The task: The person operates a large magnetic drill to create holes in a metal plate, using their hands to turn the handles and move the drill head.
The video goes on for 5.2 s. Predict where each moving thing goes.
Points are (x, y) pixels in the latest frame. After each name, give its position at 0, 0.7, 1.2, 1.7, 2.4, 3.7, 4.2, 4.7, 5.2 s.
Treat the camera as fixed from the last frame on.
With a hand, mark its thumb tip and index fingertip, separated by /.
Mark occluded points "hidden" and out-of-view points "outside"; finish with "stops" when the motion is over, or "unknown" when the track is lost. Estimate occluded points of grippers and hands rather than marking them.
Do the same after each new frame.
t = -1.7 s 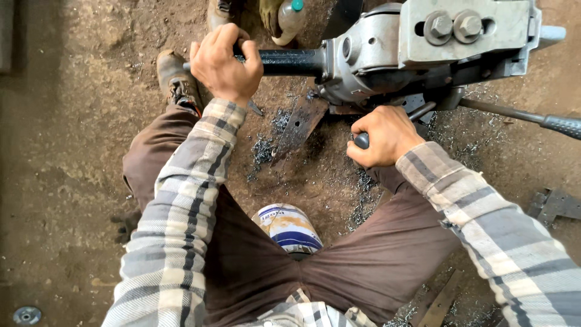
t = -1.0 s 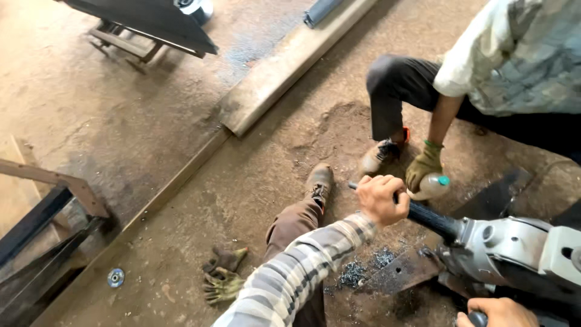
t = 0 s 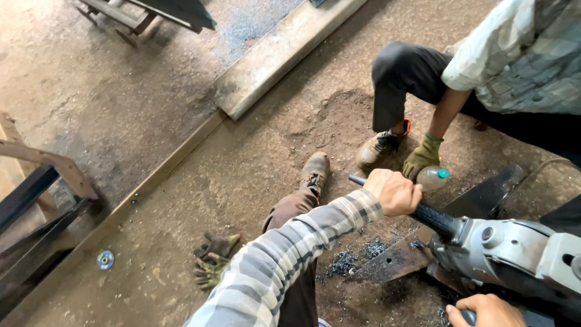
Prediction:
large grey magnetic drill: (528, 259) (523, 265) (525, 264) (528, 281) (524, 266) (523, 275) (520, 277) (521, 274) (519, 280)
left hand: (423, 186)/(399, 201) (392, 213)/(392, 205) (395, 213)/(394, 203) (397, 213)/(397, 204) (387, 202)/(387, 194) (392, 215)/(390, 206) (392, 217)/(391, 208) (390, 218)/(389, 208) (393, 223)/(398, 212)
right hand: (450, 310)/(459, 315) (438, 308)/(450, 311) (442, 306)/(453, 308) (440, 316)/outside (432, 307)/(438, 312) (435, 313)/(448, 319) (436, 318)/(451, 325) (436, 319)/(450, 326) (435, 317)/(448, 321)

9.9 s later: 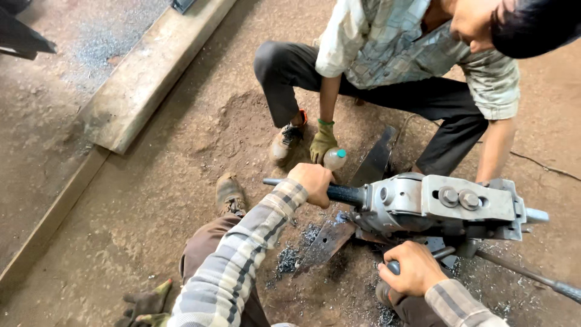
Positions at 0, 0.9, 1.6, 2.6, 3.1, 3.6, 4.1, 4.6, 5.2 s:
left hand: (321, 201)/(326, 190) (324, 204)/(321, 193) (322, 202)/(328, 187) (323, 205)/(326, 190) (322, 201)/(326, 183) (321, 200)/(326, 182) (318, 193)/(325, 176) stops
right hand: (379, 265)/(391, 266) (379, 269)/(383, 267) (378, 261)/(386, 264) (375, 260)/(387, 266) (375, 253)/(385, 259) (373, 256)/(384, 265) stops

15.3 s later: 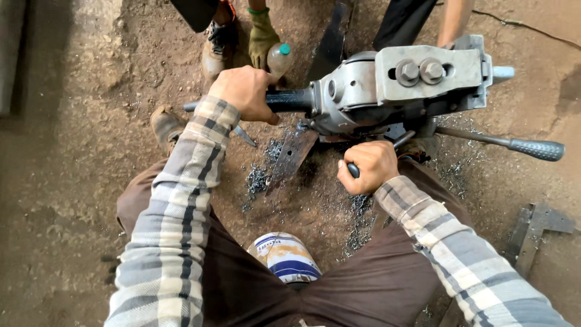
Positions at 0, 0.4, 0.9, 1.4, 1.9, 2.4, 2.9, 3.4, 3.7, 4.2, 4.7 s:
left hand: (272, 121)/(271, 95) (272, 119)/(273, 93) (269, 115)/(273, 86) (271, 121)/(269, 94) (270, 119)/(270, 94) (273, 119)/(272, 92) (273, 120)/(268, 71) (274, 124)/(277, 96) (273, 123)/(270, 83) (273, 114)/(276, 59) (276, 125)/(284, 55)
right hand: (341, 159)/(354, 165) (342, 160)/(355, 165) (344, 174)/(356, 175) (343, 171)/(358, 172) (343, 174)/(350, 171) (343, 169)/(355, 170) stops

